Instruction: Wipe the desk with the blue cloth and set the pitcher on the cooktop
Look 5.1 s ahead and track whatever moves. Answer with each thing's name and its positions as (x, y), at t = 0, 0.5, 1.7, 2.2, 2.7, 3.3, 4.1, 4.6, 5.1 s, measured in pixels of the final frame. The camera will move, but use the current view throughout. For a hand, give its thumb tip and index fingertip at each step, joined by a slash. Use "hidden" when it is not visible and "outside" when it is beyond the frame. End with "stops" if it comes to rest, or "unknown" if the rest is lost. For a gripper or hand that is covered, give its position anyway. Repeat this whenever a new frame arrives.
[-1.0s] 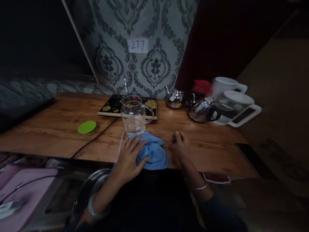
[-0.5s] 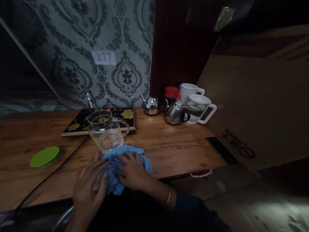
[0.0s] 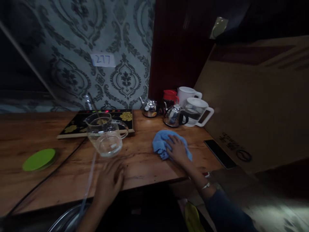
blue cloth: (169, 144) (160, 150) (58, 181) (73, 178) outside outside outside stops
round green lid: (39, 159) (39, 159) (39, 159) (39, 159) (39, 159) (39, 159) (42, 164) (47, 160) (34, 160)
left hand: (122, 171)/(124, 162) (122, 175)/(126, 168) (46, 193)/(44, 179) (70, 194)/(82, 175) outside (11, 172)/(3, 163) (52, 166)/(45, 157) (54, 161)/(47, 154) (61, 162)/(55, 150)
right hand: (167, 147)/(164, 141) (157, 151)/(155, 148) (71, 190)/(57, 181) (133, 153)/(130, 150) (136, 153)/(133, 152) (136, 154)/(133, 153) (137, 155)/(134, 154) (135, 154)/(132, 154) (135, 154)/(131, 154)

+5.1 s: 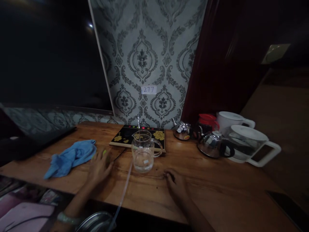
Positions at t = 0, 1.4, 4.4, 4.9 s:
left hand: (111, 161)/(110, 151) (139, 165)/(138, 150) unknown
right hand: (168, 174)/(163, 172) (153, 159)/(151, 151) (156, 161)/(152, 160) (157, 162)/(152, 161)

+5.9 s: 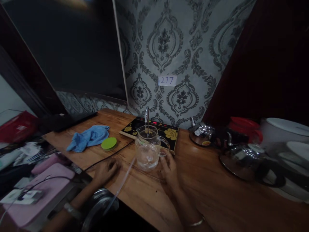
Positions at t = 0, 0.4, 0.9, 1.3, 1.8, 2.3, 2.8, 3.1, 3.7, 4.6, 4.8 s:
left hand: (118, 162)/(115, 169) (117, 162)/(116, 168) (116, 162)/(114, 169) (116, 162)/(113, 170) (117, 163)/(114, 169) (116, 163)/(114, 169) (116, 162)/(115, 168) (117, 163)/(115, 169) (118, 163)/(115, 169) (116, 161)/(117, 163) (117, 160)/(118, 161)
right hand: (161, 157)/(160, 151) (163, 154)/(158, 154) (163, 152)/(158, 151) (162, 155)/(158, 154) (161, 155)/(157, 150) (161, 149)/(155, 151) (161, 149)/(156, 154) (161, 149)/(156, 155) (162, 148)/(156, 154) (161, 151)/(156, 152) (163, 159)/(160, 156)

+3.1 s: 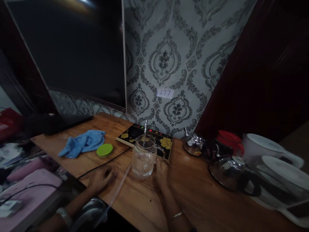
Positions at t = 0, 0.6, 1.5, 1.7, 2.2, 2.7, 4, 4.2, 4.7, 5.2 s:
left hand: (114, 171)/(111, 177) (115, 171)/(111, 177) (112, 169)/(113, 171) (113, 168)/(114, 169) unknown
right hand: (158, 158)/(152, 164) (158, 157)/(152, 162) (158, 160)/(152, 160) (158, 168)/(156, 165) (182, 200)/(178, 210) (180, 205)/(178, 217) (173, 169)/(170, 169) stops

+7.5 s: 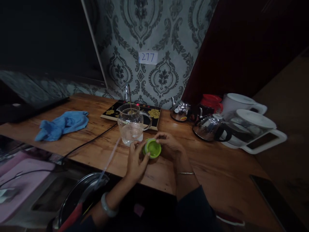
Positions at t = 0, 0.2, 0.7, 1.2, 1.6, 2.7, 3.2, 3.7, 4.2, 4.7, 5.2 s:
round green lid: (153, 149) (152, 151) (151, 153) (147, 150) (148, 153) (146, 151) (119, 155) (80, 132) (82, 130) (84, 127) (84, 127)
left hand: (150, 152)/(147, 143) (149, 151)/(147, 146) (148, 151)/(147, 150) (144, 150)/(141, 151) (145, 151)/(143, 146) (144, 151)/(141, 146) (112, 156)/(116, 149) (79, 138)/(81, 131) unknown
right hand: (155, 143)/(154, 140) (154, 144)/(153, 142) (149, 146)/(150, 144) (150, 145)/(151, 143) (150, 145)/(151, 145) (149, 145)/(152, 144) (150, 141)/(152, 145) (146, 144)/(148, 147) (146, 144)/(148, 147) (146, 144)/(149, 147) (151, 135)/(150, 132)

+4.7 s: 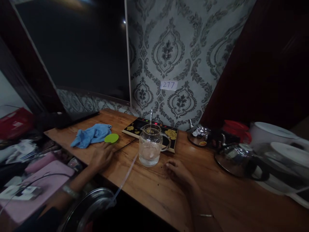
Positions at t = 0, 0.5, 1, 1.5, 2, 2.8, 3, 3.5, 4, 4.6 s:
left hand: (114, 149)/(116, 149) (128, 158)/(130, 150) (130, 162)/(134, 150) (130, 162)/(134, 151) (130, 163)/(134, 153) stops
right hand: (164, 164)/(166, 168) (170, 155)/(169, 152) (166, 157)/(165, 146) (165, 157)/(164, 148) (163, 163)/(157, 160) (163, 163)/(159, 164) stops

